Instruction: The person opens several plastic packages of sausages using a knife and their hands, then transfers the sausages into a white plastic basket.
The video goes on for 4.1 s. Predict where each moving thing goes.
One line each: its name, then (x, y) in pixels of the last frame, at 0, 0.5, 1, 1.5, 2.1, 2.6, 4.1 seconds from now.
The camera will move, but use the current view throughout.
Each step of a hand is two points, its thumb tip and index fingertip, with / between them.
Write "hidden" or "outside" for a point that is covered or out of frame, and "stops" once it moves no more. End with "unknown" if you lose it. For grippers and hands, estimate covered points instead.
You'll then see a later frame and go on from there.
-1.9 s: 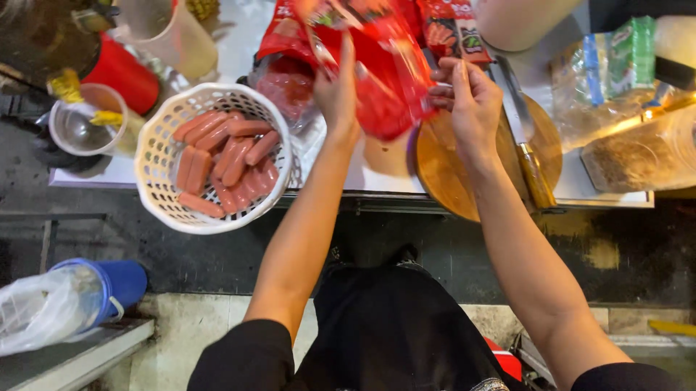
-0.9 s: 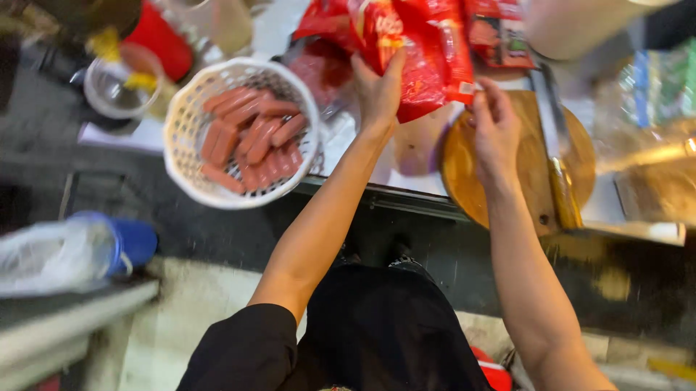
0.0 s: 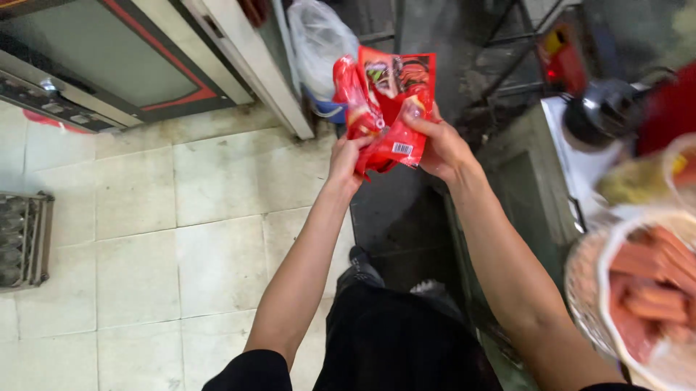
empty red sausage wrapper: (385, 109) (303, 107) (294, 88) (284, 128) (295, 93) stops
left hand: (368, 135)/(368, 120) (313, 101)/(326, 100) (272, 116)/(265, 124) (256, 91)/(260, 91) (285, 86)/(270, 90) (471, 84)/(480, 92) outside
right hand: (409, 114)/(416, 87) (306, 122)/(307, 91) (307, 97)/(304, 91) (296, 141)/(288, 125) (341, 78)/(343, 74) (568, 99)/(572, 88) outside

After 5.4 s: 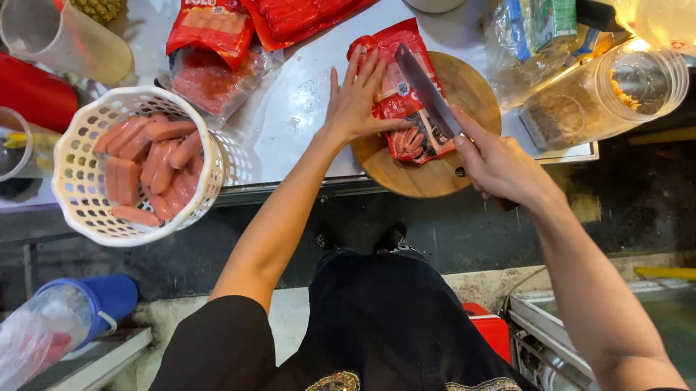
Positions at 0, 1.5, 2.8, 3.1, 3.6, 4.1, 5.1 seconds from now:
red Zozo sausage package: (402, 96) (412, 84) (349, 93) (335, 104) (322, 102) (313, 103) (324, 111)
knife with wooden handle: (448, 122) (477, 101) (470, 100) stops
row of pink sausages: hidden hidden hidden hidden (324, 88) (315, 81) (301, 74)
left hand: (407, 125)/(384, 56) (365, 115)/(404, 59) (325, 101)/(352, 81) (342, 133)/(340, 108) (311, 121)/(304, 115) (313, 119)/(307, 110) (277, 31)/(267, 56)
right hand: (456, 140)/(454, 103) (474, 132)/(482, 103) (357, 115)/(376, 102) (339, 118)/(351, 106) (356, 67)/(371, 78) (316, 80)/(323, 69) (296, 85)/(311, 77)

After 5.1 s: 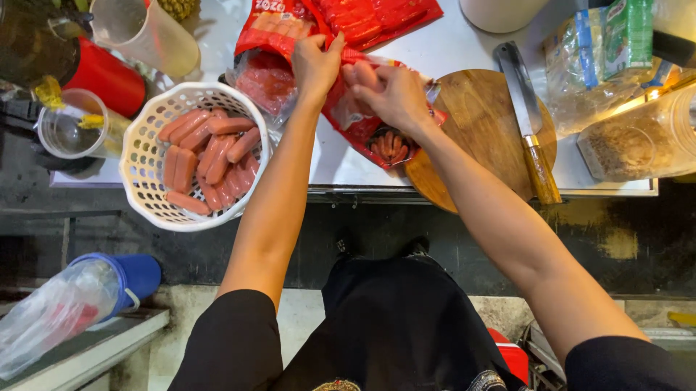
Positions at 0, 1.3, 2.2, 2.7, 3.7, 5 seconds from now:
red Zozo sausage package: (375, 117) (353, 116) (330, 91) (341, 96) (346, 94) (306, 89)
red Zozo sausage package: (378, 17) (378, 17) (378, 17) (378, 17) (378, 17) outside
row of pink sausages: (364, 80) (385, 62) (192, 178) stops
row of pink sausages: hidden hidden hidden hidden (226, 149) (231, 128)
left hand: (341, 35)/(326, 57) (309, 81)/(307, 76) (302, 75)/(307, 57) (308, 62)/(321, 51) (305, 98)/(309, 98) (293, 94)/(284, 87)
right hand: (356, 90)/(369, 83) (410, 53)/(397, 49) (358, 95)/(354, 53) (366, 120)/(365, 101) (232, 142)/(229, 127) (391, 5)/outside

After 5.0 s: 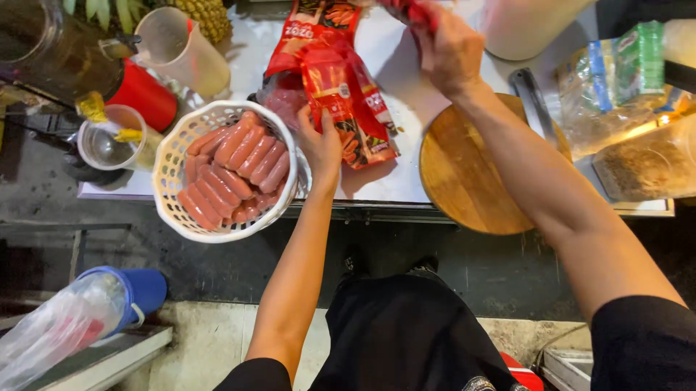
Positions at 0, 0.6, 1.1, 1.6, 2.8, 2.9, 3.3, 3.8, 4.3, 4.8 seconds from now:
red Zozo sausage package: (343, 103) (344, 106) hidden hidden (393, 114) stops
red Zozo sausage package: (411, 11) (386, 105) (384, 103) (380, 106) (481, 129) (486, 131) (482, 129) (486, 134) (490, 134) (483, 123)
knife with wooden handle: (533, 114) (533, 114) (533, 114) (533, 114) (551, 141) (562, 143) (553, 197) (548, 205) (583, 229) (553, 118)
left hand: (324, 108)/(314, 102) (374, 110)/(374, 107) (374, 104)/(366, 108) (370, 108)/(365, 111) (480, 133)/(460, 128) (480, 136)/(450, 133) (496, 179)/(508, 113) (495, 189)/(505, 110) (494, 190)/(506, 121) (460, 173)/(495, 146)
right hand: (422, 31)/(422, 10) (407, 40)/(418, 30) (363, 4)/outside (384, 51)/(381, 36) (551, 164)/(563, 142) (569, 171)/(578, 144) (568, 235)/(574, 197) (556, 236)/(568, 200) (604, 269)/(604, 232) (539, 155)/(546, 128)

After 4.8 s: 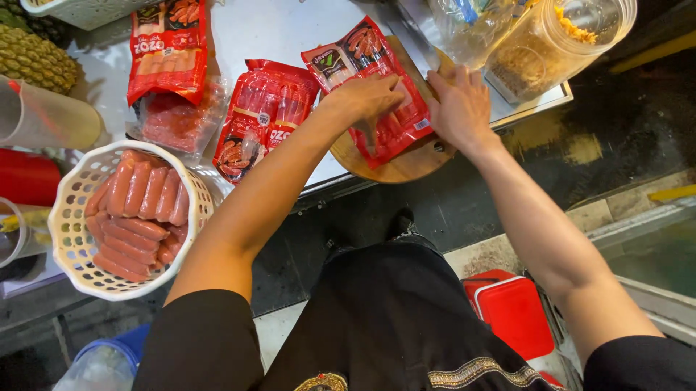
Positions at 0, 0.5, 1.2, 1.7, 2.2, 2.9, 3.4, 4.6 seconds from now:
red Zozo sausage package: (370, 91) (347, 91) (334, 91) (334, 99) (330, 98) (309, 107) (306, 106) (301, 112)
knife with wooden handle: (433, 60) (425, 74) stops
handful of pink sausages: hidden hidden (346, 93) (326, 98) (344, 108) (320, 96) (114, 247) (167, 263)
left hand: (367, 151)/(391, 110) (363, 152)/(370, 114) (307, 89)/(285, 93) (316, 99)/(302, 109) (314, 116)/(319, 124) (296, 120)/(303, 120) (297, 130)/(272, 134) (288, 129)/(268, 119)
right hand: (433, 103)/(428, 73) (382, 83)/(365, 72) (353, 66)/(356, 65) (332, 87)/(334, 72) (340, 110)/(363, 112) (310, 127)/(312, 92) (137, 251)/(74, 229) (304, 119)/(317, 96)

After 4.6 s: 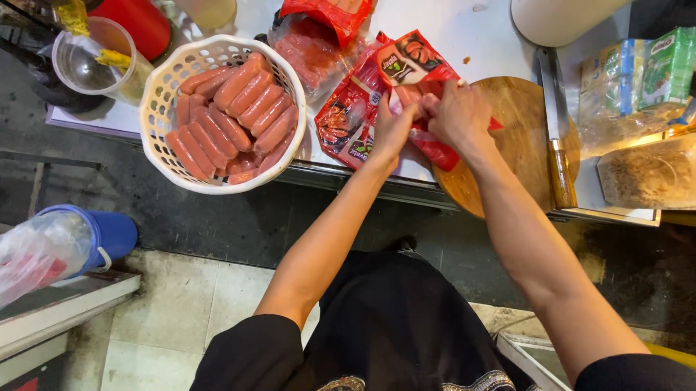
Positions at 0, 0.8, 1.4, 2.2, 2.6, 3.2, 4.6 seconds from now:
red Zozo sausage package: (433, 98) (440, 94) (447, 89) (439, 99) (448, 100) (445, 91) (424, 87)
handful of pink sausages: (407, 100) (407, 100) (428, 99) (434, 97) (443, 85) (443, 96) (201, 118)
left hand: (417, 107)/(395, 86) (414, 92)/(407, 90) (428, 108)/(419, 99) (405, 79)/(418, 91) (407, 73)/(432, 72) (404, 64)/(440, 64) (385, 144)/(382, 122)
right hand: (431, 106)/(455, 93) (291, 75)/(290, 58) (442, 78)/(449, 77) (427, 75)/(424, 90) (433, 107)/(440, 97) (449, 119)/(457, 87) (223, 121)/(174, 95)

